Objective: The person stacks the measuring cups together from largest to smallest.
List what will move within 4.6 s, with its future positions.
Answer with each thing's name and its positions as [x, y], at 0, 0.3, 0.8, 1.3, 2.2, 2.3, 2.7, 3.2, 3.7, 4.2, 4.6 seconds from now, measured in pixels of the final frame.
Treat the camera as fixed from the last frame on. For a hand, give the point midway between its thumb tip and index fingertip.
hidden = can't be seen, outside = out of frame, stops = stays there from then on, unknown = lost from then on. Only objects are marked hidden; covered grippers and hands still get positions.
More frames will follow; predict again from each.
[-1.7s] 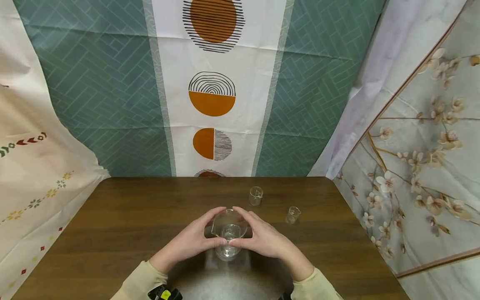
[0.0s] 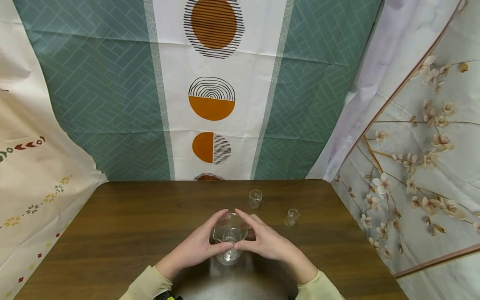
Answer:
right hand: [232, 227] [233, 227] [238, 225] [242, 218] [247, 207] unknown

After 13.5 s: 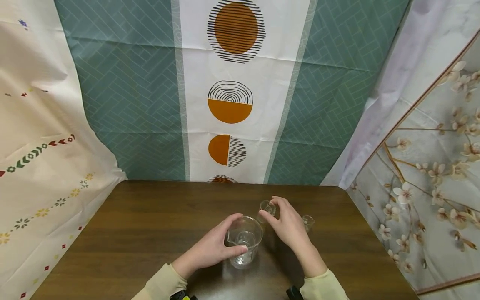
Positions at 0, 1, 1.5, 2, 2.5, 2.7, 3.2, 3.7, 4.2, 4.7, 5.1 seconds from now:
small clear glass measuring cup: [267, 209] [268, 210] [268, 209] [268, 209] [262, 212] [259, 215] [255, 219] [252, 223] [249, 227] stops
right hand: [263, 207] [263, 209] [263, 209] [263, 209] [256, 213] [253, 215] [249, 220] [246, 224] [244, 227] stops

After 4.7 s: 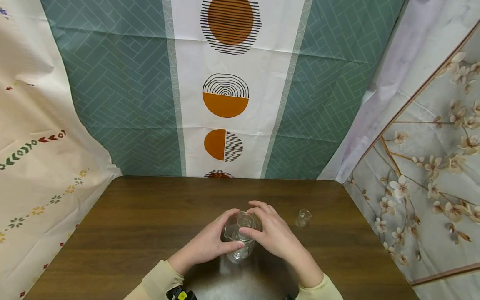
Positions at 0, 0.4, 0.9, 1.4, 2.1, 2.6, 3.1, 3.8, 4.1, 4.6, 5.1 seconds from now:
small clear glass measuring cup: [246, 223] [245, 224] [243, 227] [242, 229] [242, 231] [242, 232] [242, 233] stops
right hand: [240, 223] [240, 225] [238, 228] [238, 229] [240, 234] stops

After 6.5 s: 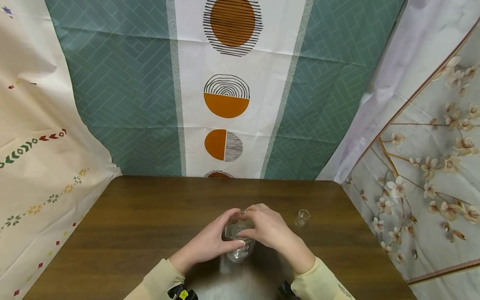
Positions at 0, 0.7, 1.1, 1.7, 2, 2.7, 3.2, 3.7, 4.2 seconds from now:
right hand: [238, 229] [239, 225] [240, 221] [245, 213] [250, 212] [259, 210] [263, 210] [269, 208] [275, 208]

